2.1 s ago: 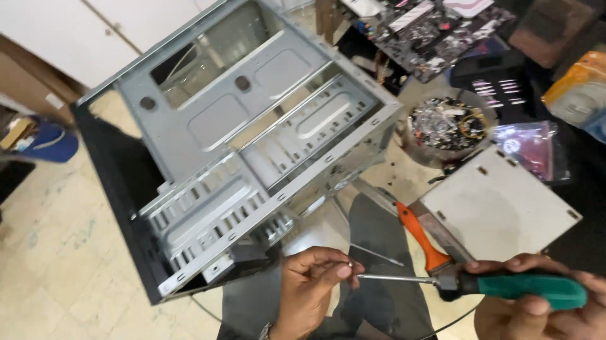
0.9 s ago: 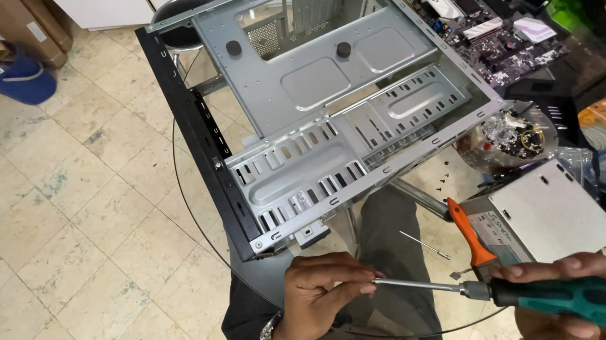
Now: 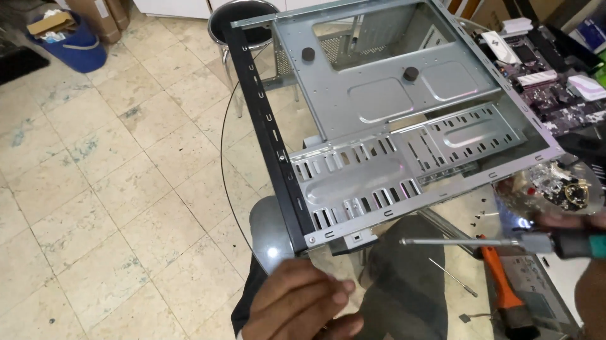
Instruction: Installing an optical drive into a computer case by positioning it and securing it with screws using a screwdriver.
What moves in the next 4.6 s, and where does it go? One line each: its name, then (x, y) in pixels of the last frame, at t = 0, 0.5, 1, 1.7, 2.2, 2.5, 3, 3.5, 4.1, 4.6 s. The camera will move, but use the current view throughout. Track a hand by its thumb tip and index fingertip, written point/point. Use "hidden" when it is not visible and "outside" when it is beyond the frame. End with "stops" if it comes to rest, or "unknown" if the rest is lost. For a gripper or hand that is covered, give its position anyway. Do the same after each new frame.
green-handled screwdriver: (488, 245) (450, 176) (449, 178) (454, 175) (450, 173) (448, 171) (448, 167) (446, 166) (438, 179) (445, 168)
small silver screw: (372, 238) (344, 206) stops
left hand: (370, 316)/(348, 291) (358, 248)/(341, 227) stops

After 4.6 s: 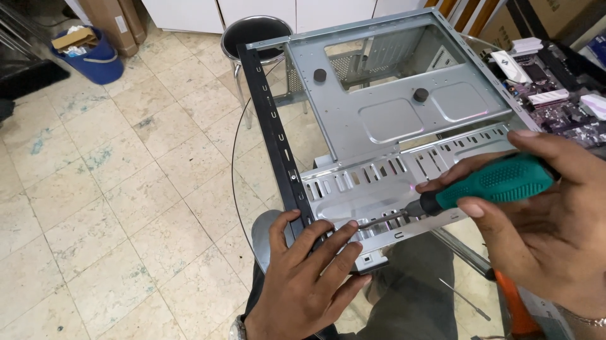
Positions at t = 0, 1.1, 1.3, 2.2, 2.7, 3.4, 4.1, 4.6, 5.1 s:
green-handled screwdriver: (459, 194) (441, 179) (446, 183) (520, 220) (509, 293) (525, 300) (534, 309) (537, 289) (504, 215)
small silver screw: (360, 226) (356, 237) (359, 235) hidden hidden (415, 323) (414, 330) (410, 316) (385, 237)
left hand: (373, 274)/(357, 248) (376, 288)/(357, 249) (377, 281)/(360, 244) (365, 236)/(363, 232) outside/(392, 334) (423, 333)/(415, 317) outside/(415, 321) (418, 329)/(411, 318) (384, 290)/(362, 255)
right hand: (478, 211)/(509, 134) (453, 163)/(436, 150) (458, 171)/(442, 155) (535, 215)/(514, 195) (542, 317)/(508, 281) (568, 275)/(504, 276) (579, 282)/(531, 283) (547, 291)/(519, 253) (485, 222)/(492, 207)

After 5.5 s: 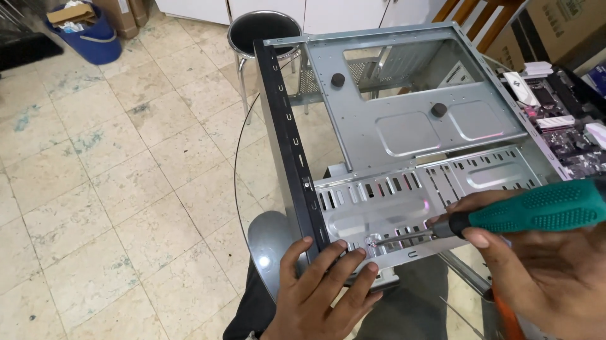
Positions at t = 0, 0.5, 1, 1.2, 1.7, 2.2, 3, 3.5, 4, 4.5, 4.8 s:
green-handled screwdriver: (488, 218) (470, 205) (449, 192) (447, 180) (445, 211) (457, 228) (458, 227) (458, 218) (457, 214) (452, 205) (459, 215)
small silver screw: (372, 244) (370, 242) (372, 240) (374, 240) (397, 243) hidden hidden hidden hidden hidden hidden
left hand: (384, 293)/(373, 268) (378, 287)/(370, 267) (382, 290)/(372, 267) (385, 291)/(374, 267) (392, 294)/(376, 267) (401, 316)/(384, 269) (440, 256)/(439, 220) (433, 241)/(446, 212) (433, 279)/(437, 203) (443, 263)/(437, 206) (441, 237)/(455, 208)
right hand: (473, 231)/(464, 222) (451, 237)/(540, 130) (434, 232)/(494, 127) (432, 211)/(488, 108) (454, 233)/(454, 155) (466, 256)/(451, 184) (460, 252)/(475, 174) (447, 233)/(460, 162) (412, 223)/(466, 164) (413, 229)/(454, 155) (481, 249)/(452, 143)

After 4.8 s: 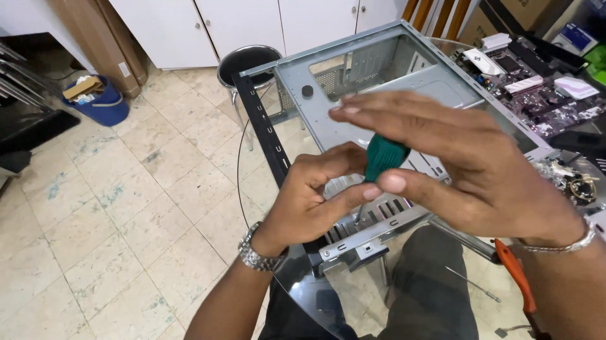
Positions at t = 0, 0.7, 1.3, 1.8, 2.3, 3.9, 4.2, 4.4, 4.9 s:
open metal computer case: (375, 139) (375, 139) (375, 139) (375, 139) (382, 142) (383, 142) (374, 145) (366, 148) (350, 114)
green-handled screwdriver: (379, 167) (376, 173) (370, 170) (362, 166) (495, 186) hidden (605, 196) stops
left hand: (380, 190)/(390, 168) (377, 198)/(385, 172) (384, 195)/(387, 173) (377, 204)/(390, 177) (373, 251)/(363, 176) (335, 249)/(295, 214) (331, 250)/(286, 218) (322, 248)/(294, 227) (279, 183)/(262, 75)
right hand: (383, 182)/(348, 116) (383, 183)/(366, 126) (375, 187)/(355, 126) (351, 183)/(373, 139) (538, 207)/outside unknown

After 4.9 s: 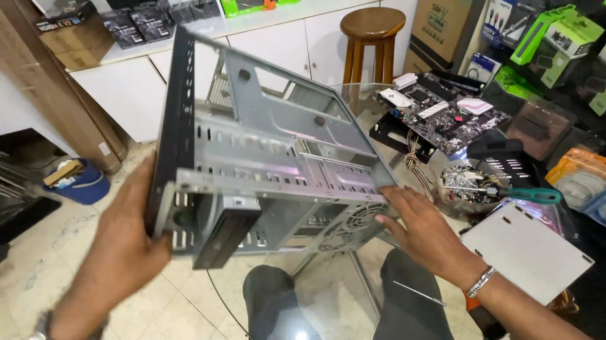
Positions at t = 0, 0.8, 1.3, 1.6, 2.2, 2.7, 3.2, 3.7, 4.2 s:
open metal computer case: (270, 161) (307, 114) (329, 113) (318, 113) (282, 135) (267, 150) (264, 147) (244, 141) (228, 141)
orange-handled brush: (472, 302) (472, 302) (472, 302) (472, 302) (472, 302) (451, 272) (463, 286) (395, 271) (269, 183)
left hand: (189, 229)/(159, 149) (363, 89)/(382, 10) (382, 26)/(374, 37) unknown
right hand: (379, 221)/(379, 190) (362, 218)/(394, 157) (340, 199)/(392, 154) (351, 196)/(393, 142) (374, 155)/(370, 132) (433, 259)/(438, 256) (466, 298)/(463, 279) (359, 263)/(368, 252) (245, 161)/(252, 172)

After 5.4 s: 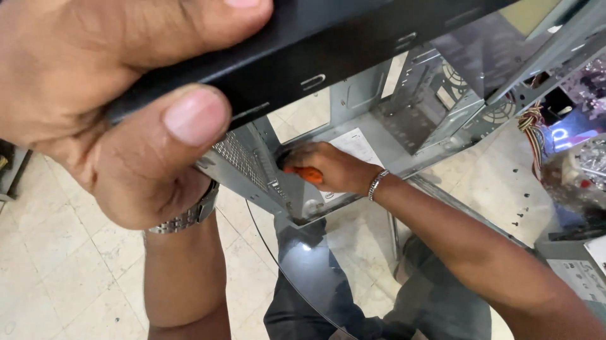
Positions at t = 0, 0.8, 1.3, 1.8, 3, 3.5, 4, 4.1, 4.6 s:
open metal computer case: (355, 80) (360, 84) (350, 90) (357, 84) (360, 117) (327, 152) (309, 262) hidden hidden
orange-handled brush: (301, 170) (309, 206) (315, 195) (341, 155) (317, 182) (353, 160) (383, 186) (385, 181) (394, 159)
left hand: (238, 107)/(231, 98) (228, 125)/(213, 126) (230, 125)/(211, 130) (234, 117)/(213, 127) (108, 87)/(38, 98) (96, 109)/(35, 101) (157, 194)/(125, 187) unknown
right hand: (298, 177)/(285, 172) (303, 214)/(296, 210) (309, 207)/(307, 210) (327, 183)/(326, 188) (333, 181)/(319, 183) (342, 173)/(340, 173) (396, 197)/(388, 191) (395, 179)/(390, 174) (401, 164)/(396, 158)

